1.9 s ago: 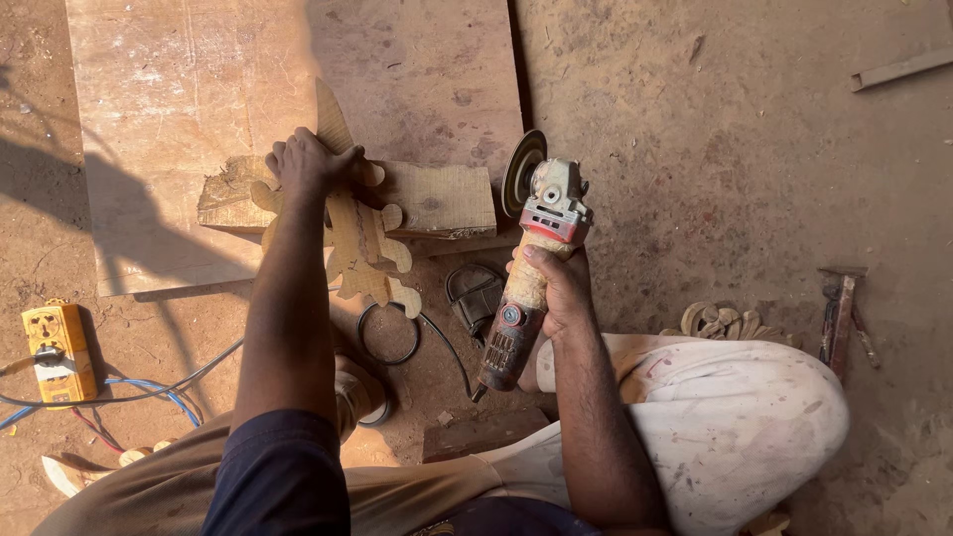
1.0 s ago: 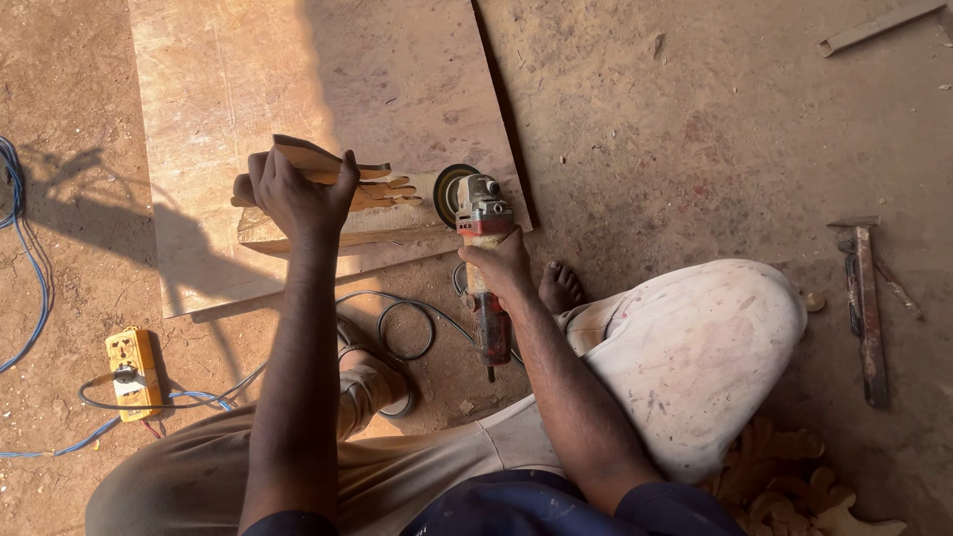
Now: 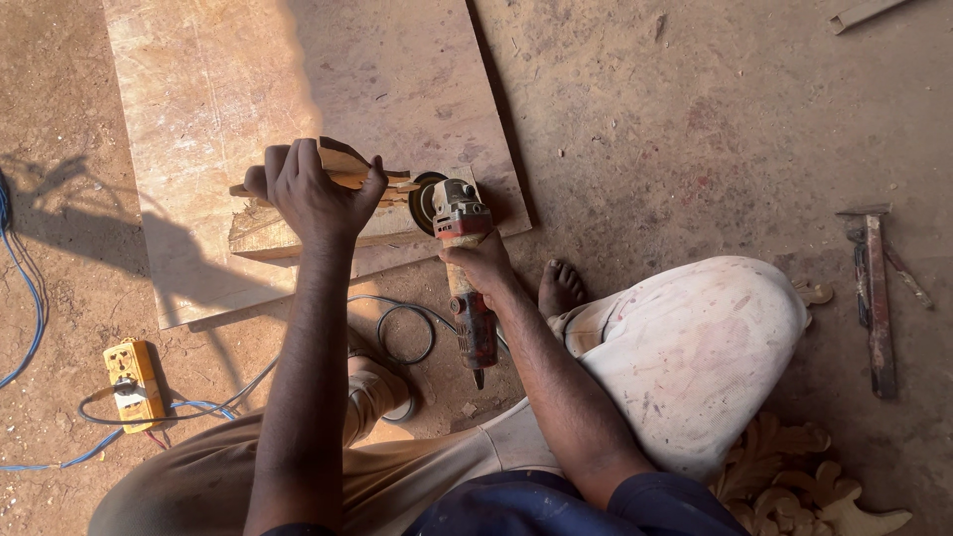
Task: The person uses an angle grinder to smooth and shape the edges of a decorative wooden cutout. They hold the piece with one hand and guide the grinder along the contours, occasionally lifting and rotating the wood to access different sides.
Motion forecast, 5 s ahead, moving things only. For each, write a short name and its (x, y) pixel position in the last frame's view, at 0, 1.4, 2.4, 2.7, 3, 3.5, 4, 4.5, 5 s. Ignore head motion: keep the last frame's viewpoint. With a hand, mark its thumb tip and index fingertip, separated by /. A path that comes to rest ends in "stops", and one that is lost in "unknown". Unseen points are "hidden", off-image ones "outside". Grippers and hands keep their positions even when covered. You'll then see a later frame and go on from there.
red and grey angle grinder: (465, 259) (459, 259) (504, 246) (498, 246) (504, 246) (496, 248) (497, 248) (493, 244) (496, 235)
carved wooden leaf cutout: (337, 179) (311, 177) (395, 167) (402, 168) (396, 168) (388, 167) (373, 162) (337, 186) (358, 181)
left hand: (373, 156)/(330, 163) (327, 153)/(289, 158) (439, 147)/(414, 151) (436, 153)/(422, 157) (443, 153)/(417, 152) (423, 152)/(397, 148) (381, 146)/(356, 135) (318, 138)/(307, 129) (329, 172)/(329, 158)
right hand: (442, 257)/(441, 236) (445, 249)/(446, 246) (483, 247)/(514, 208) (479, 253)/(517, 208) (484, 244)/(484, 221) (486, 235)/(485, 229) (482, 235)/(485, 226) (479, 233)/(482, 222) (479, 232)/(483, 211)

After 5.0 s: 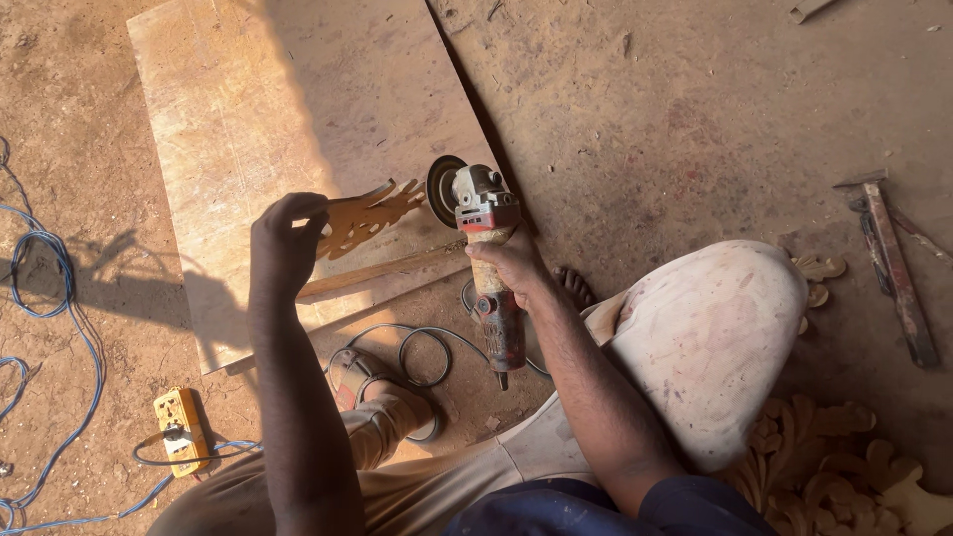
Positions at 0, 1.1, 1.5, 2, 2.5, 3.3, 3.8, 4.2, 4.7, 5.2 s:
red and grey angle grinder: (488, 253) (490, 254) (489, 255) (477, 255) (490, 254) (481, 265) (468, 273) (478, 273) (507, 262) (501, 272)
carved wooden leaf cutout: (351, 217) (387, 211) (389, 212) (390, 212) (387, 209) (378, 191) (386, 213) (382, 201) (344, 227) (338, 237)
left hand: (324, 212)/(322, 200) (385, 219)/(386, 209) (387, 218)/(388, 210) (385, 220)/(388, 212) (376, 219)/(379, 210) (340, 209)/(336, 195) (362, 217)/(358, 205) (341, 210)/(339, 200) (282, 193)/(279, 197) (266, 199)/(272, 206)
right hand: (471, 252)/(474, 232) (467, 254)/(495, 222) (466, 253)/(488, 220) (455, 255)/(462, 229) (467, 253)/(489, 224) (458, 262)/(465, 243) (449, 275)/(454, 250) (454, 273)/(461, 253) (486, 254)/(496, 236) (477, 270)/(507, 242)

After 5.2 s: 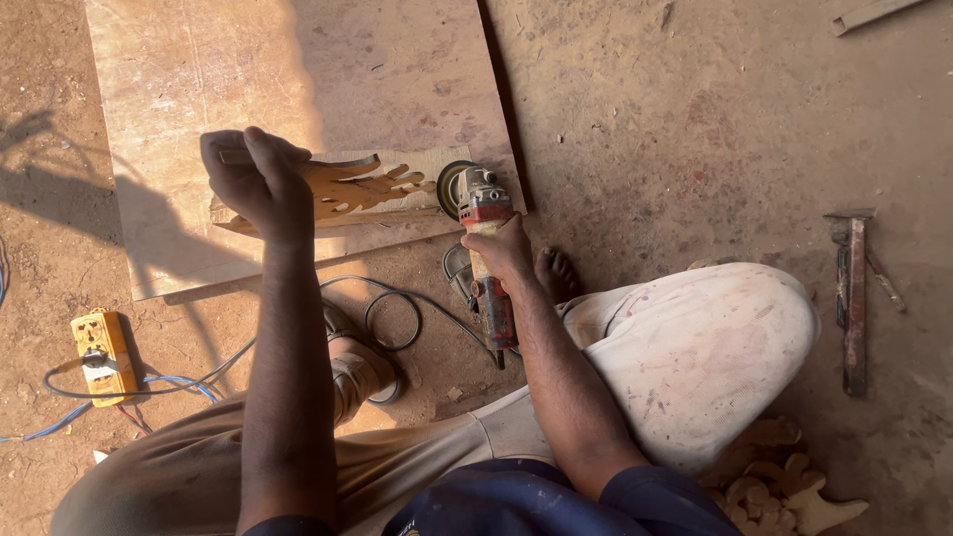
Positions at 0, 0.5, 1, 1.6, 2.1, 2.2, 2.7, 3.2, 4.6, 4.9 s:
carved wooden leaf cutout: (331, 186) (343, 185) (343, 185) (345, 185) (342, 188) (344, 188) (348, 194) (355, 195) (372, 190) (375, 190)
left hand: (251, 127)/(255, 136) (312, 124)/(314, 140) (321, 125)/(322, 142) (334, 118)/(337, 137) (343, 106)/(343, 128) (349, 106)/(348, 126) (373, 102)/(366, 122) (395, 108)/(381, 127) (393, 102)/(381, 121) (402, 104)/(389, 122)
right hand: (466, 241)/(499, 217) (464, 246)/(498, 221) (466, 245)/(492, 222) (468, 246)/(497, 223) (464, 250)/(473, 234) (463, 250)/(473, 236) (459, 252)/(473, 233) (461, 253)/(473, 232) (459, 258)/(461, 238) (456, 260)/(469, 233)

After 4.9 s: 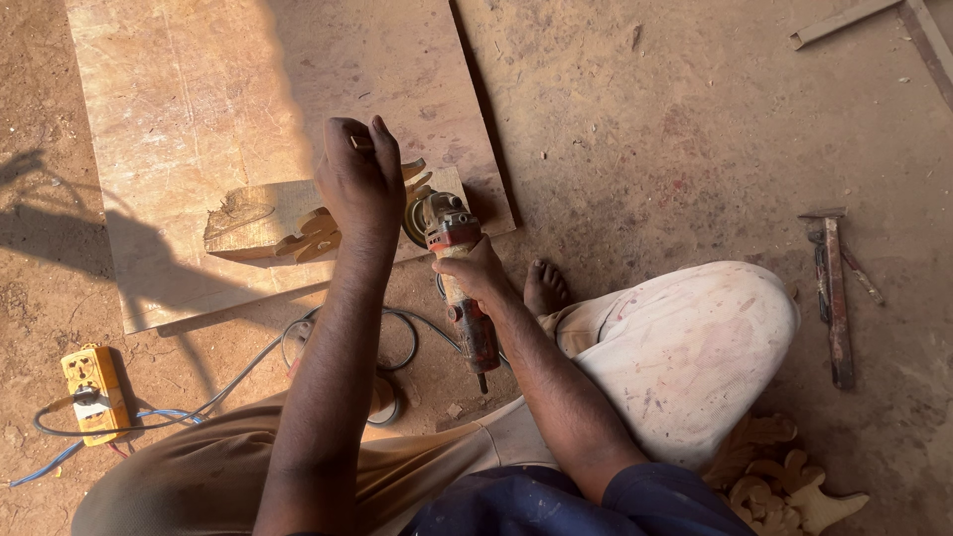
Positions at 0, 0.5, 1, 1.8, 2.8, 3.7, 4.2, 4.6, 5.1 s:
red and grey angle grinder: (460, 270) (459, 272) (459, 271) (470, 272) (477, 262) (468, 255) stops
carved wooden leaf cutout: (356, 201) (359, 202) (359, 202) (353, 199) (318, 192) (299, 205) (318, 198) (318, 200) (310, 202)
left hand: (379, 118)/(367, 135) (380, 119)/(369, 138) (380, 118)/(367, 136) (378, 115)/(365, 131) (242, 125)/(252, 140) (205, 156)/(215, 168) (266, 138)/(276, 158) (270, 137)/(282, 165) (284, 135)/(293, 160)
right hand: (437, 268)/(449, 242) (437, 271)/(443, 246) (437, 271)/(441, 249) (449, 274)/(466, 245) (454, 259)/(475, 235) (448, 256)/(481, 229) (448, 251)/(473, 227) (447, 251)/(468, 228) (449, 255)/(490, 222)

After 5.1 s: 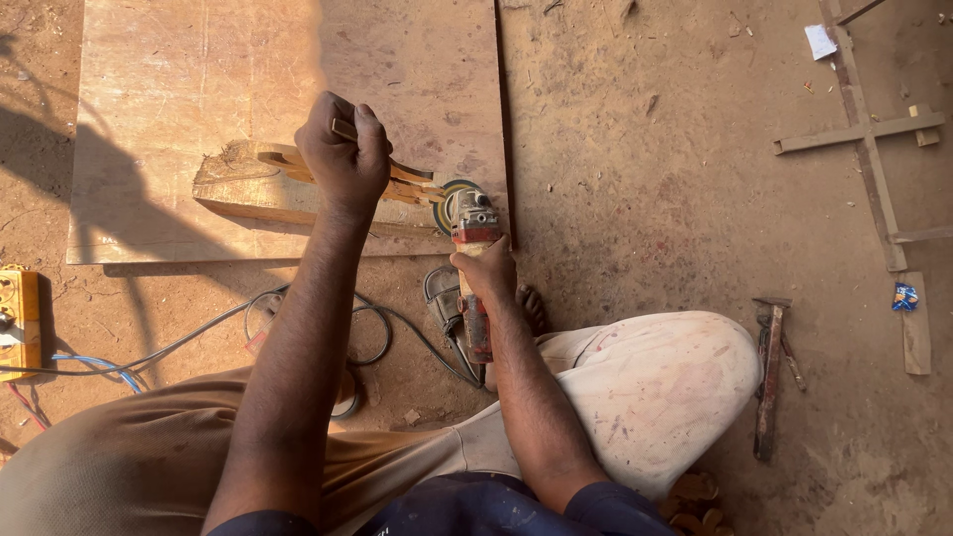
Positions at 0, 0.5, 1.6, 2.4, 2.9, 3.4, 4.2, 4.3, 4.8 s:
red and grey angle grinder: (475, 264) (478, 264) (458, 255) (475, 247) (475, 242) (463, 261) (488, 262) (486, 262) (440, 229)
carved wooden leaf cutout: (365, 174) (357, 174) (304, 181) (297, 177) (311, 178) (323, 187) (391, 205) (395, 206) (385, 222)
left hand: (362, 101)/(361, 128) (316, 95)/(322, 119) (196, 110)/(205, 134) (158, 109)/(155, 113) (235, 100)/(214, 118) (279, 152)/(244, 145) (299, 256)/(286, 266) (309, 259)/(299, 268) (323, 259)/(322, 263)
right hand: (455, 259)/(498, 237) (459, 255)/(486, 239) (439, 247)/(450, 229) (464, 233)/(471, 216) (460, 232)/(472, 216) (446, 254)/(454, 234) (468, 261)/(483, 233) (465, 258)/(483, 230) (425, 240)/(452, 193)

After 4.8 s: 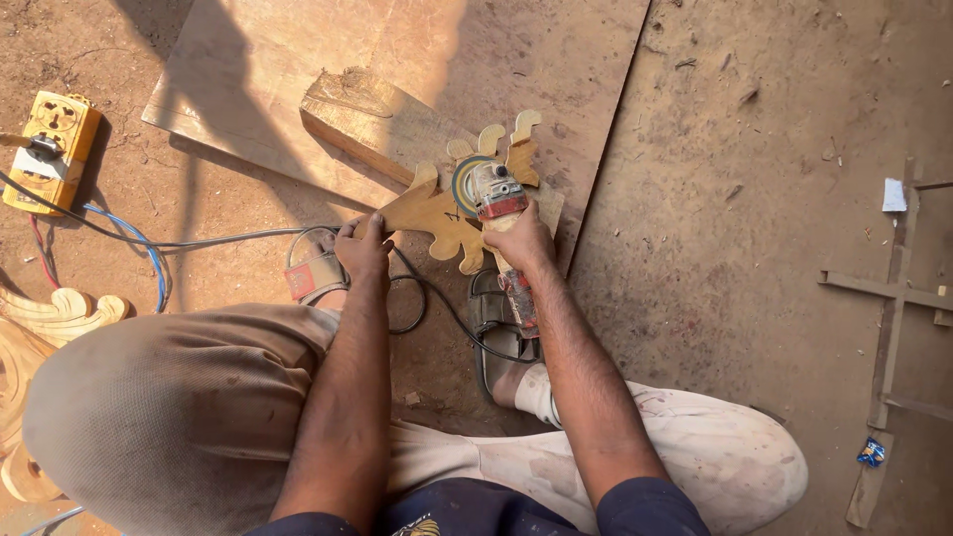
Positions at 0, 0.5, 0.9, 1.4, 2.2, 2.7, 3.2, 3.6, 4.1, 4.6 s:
red and grey angle grinder: (505, 235) (518, 223) (527, 222) (528, 221) (525, 224) (573, 229) (651, 269) (673, 260) (656, 258) (655, 255)
carved wooden leaf cutout: (451, 205) (458, 205) (465, 207) (467, 205) (462, 203) (472, 200) (480, 146) (482, 167) (471, 158) (466, 142)
left hand: (377, 215)/(371, 218) (388, 215)/(383, 216) (395, 216)/(391, 219) (400, 217)/(397, 219) (392, 217)/(388, 220) (391, 219)/(385, 223) (405, 152)/(402, 140) (432, 252)/(445, 239) (442, 229)/(399, 185) (435, 223)/(410, 164)
right hand: (488, 240)/(529, 207) (500, 228)/(542, 192) (510, 225)/(560, 181) (509, 229)/(550, 184) (509, 230)/(551, 186) (554, 219)/(584, 199) (650, 251)/(665, 235) (687, 239)/(699, 226) (666, 236)/(680, 223) (664, 237)/(677, 223)

